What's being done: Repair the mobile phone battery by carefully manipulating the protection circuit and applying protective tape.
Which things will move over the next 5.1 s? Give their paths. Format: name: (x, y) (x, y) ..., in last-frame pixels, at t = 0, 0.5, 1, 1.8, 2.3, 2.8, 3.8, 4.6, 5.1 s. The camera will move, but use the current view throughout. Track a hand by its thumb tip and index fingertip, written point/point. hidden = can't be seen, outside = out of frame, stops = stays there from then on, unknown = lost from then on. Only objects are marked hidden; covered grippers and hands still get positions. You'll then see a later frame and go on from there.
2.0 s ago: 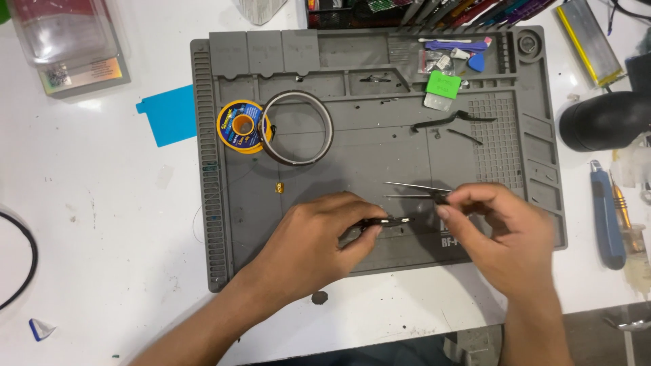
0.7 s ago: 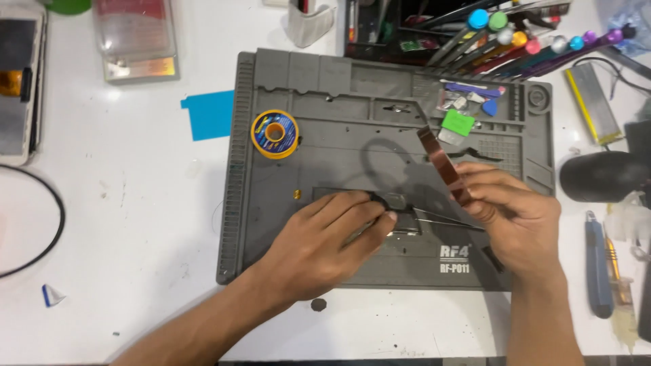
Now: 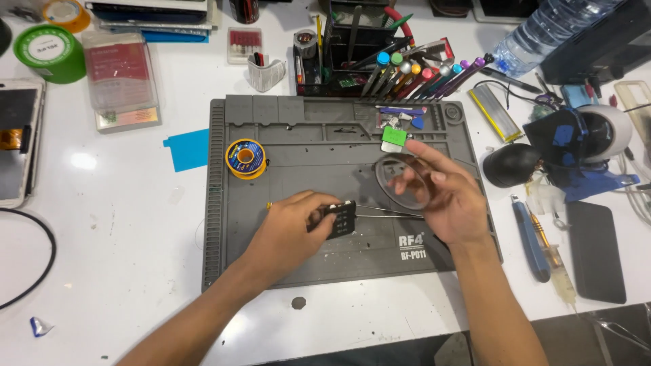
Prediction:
black phone battery: (336, 219) (337, 215) (345, 229) (328, 240) (328, 237) (328, 233) (333, 234) stops
roll of amber Kapton tape: (403, 182) (407, 170) (368, 239) (358, 255) (370, 234) (370, 230) (375, 238) (367, 233) (372, 224)
left hand: (331, 220)/(339, 203) (330, 210)/(329, 190) (353, 243)/(353, 222) (330, 248)/(338, 233) (361, 271)/(358, 236) (354, 263)/(352, 259) (348, 251)/(342, 256) (355, 258)/(350, 252) (347, 263)/(347, 263)
right hand: (435, 179)/(409, 145) (426, 201)/(415, 142) (377, 266)/(362, 226) (377, 272)/(363, 255) (359, 269)/(358, 250) (364, 273)/(368, 238) (354, 275)/(365, 242) (354, 273)/(363, 244) (363, 261)/(369, 249)

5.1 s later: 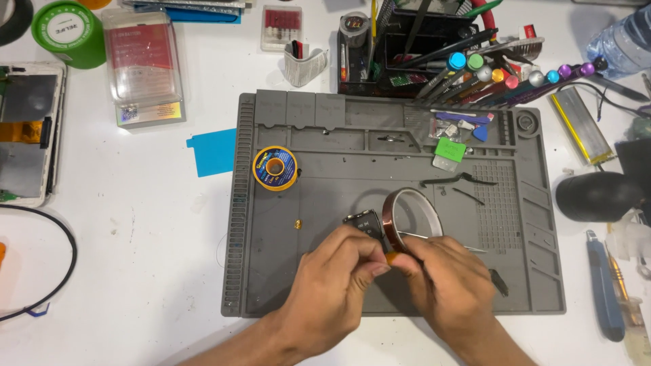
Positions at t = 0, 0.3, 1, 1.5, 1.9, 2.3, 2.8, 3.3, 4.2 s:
black phone battery: (364, 228) (369, 225) (362, 241) (367, 249) (390, 253) (378, 246) (398, 248) (406, 254) (401, 255)
roll of amber Kapton tape: (412, 222) (413, 216) (444, 222) (445, 228) (426, 222) (417, 219) (434, 215) (438, 218) (429, 221)
left hand: (378, 262)/(377, 261) (367, 248)/(366, 253) (375, 270)/(352, 226) (377, 252)/(379, 240) (384, 256)/(378, 252) (366, 231)/(372, 229) (372, 242)/(382, 234) (378, 252)/(381, 243) (373, 255)/(370, 254)
right hand: (397, 263)/(404, 246) (398, 255)/(406, 226) (447, 222)/(449, 210) (458, 221)/(453, 218) (449, 238)/(445, 233) (424, 246)/(436, 226) (433, 242)/(450, 226) (441, 241)/(458, 225) (435, 244)/(448, 225)

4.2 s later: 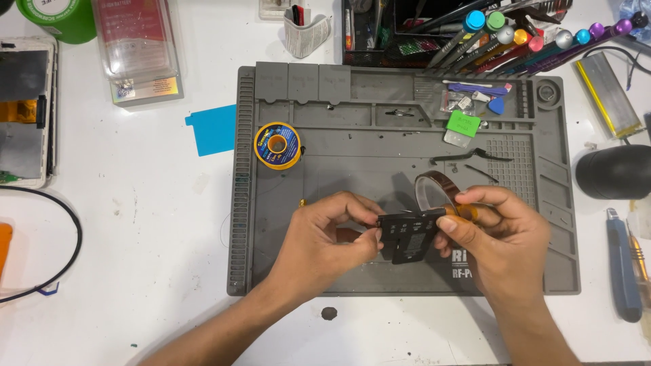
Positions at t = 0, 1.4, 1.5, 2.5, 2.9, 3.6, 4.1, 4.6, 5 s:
black phone battery: (409, 235) (399, 247) (394, 239) (368, 225) (363, 227) (369, 222) stops
roll of amber Kapton tape: (439, 199) (477, 200) (473, 205) (427, 217) (430, 217) (438, 226) (437, 224) hidden hidden
left hand: (380, 235)/(376, 234) (398, 253)/(387, 239) (395, 240)/(382, 227) (376, 219)/(383, 215) (394, 251)/(378, 223) (367, 210)/(377, 203) (354, 207)/(375, 202) (358, 200)/(371, 198) (353, 201)/(364, 179)
right hand: (445, 223)/(459, 203) (488, 213)/(508, 171) (484, 221)/(498, 182) (403, 259)/(409, 205) (402, 250)/(406, 229) (397, 225)/(407, 219) (401, 208)/(410, 234) (397, 208)/(408, 230) (387, 208)/(392, 207)

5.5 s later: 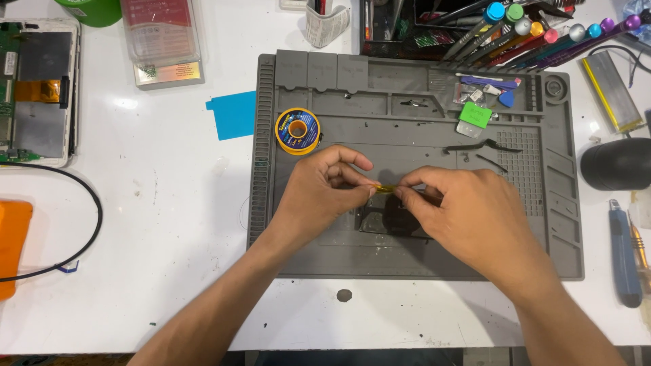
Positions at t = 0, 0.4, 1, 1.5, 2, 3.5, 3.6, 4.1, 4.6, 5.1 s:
black phone battery: (384, 205) (387, 207) (389, 208) (389, 207) (390, 209) (379, 211) (377, 213) (361, 208) stops
roll of amber Kapton tape: hidden hidden hidden hidden hidden (430, 210) (428, 212) (404, 210) (405, 209) (397, 205)
blue utility knife: (625, 254) (625, 254) (625, 254) (625, 254) (625, 254) (629, 235) (628, 250) (591, 241) (605, 242) (520, 236)
left hand: (373, 189)/(370, 172) (376, 188)/(378, 166) (378, 193)/(384, 173) (375, 193)/(385, 153) (372, 195)/(391, 162) (398, 212)/(399, 210) (394, 217)/(397, 212) (382, 216)/(387, 209) (384, 204)/(384, 213) (383, 204)/(384, 207)
right hand: (404, 190)/(401, 198) (410, 196)/(409, 204) (413, 201)/(411, 205) (412, 202)/(410, 202) (416, 206)/(410, 202) (603, 211)/(621, 210) (599, 240)/(636, 238) (622, 242)/(624, 230) (588, 246)/(612, 237) (522, 240)/(519, 233)

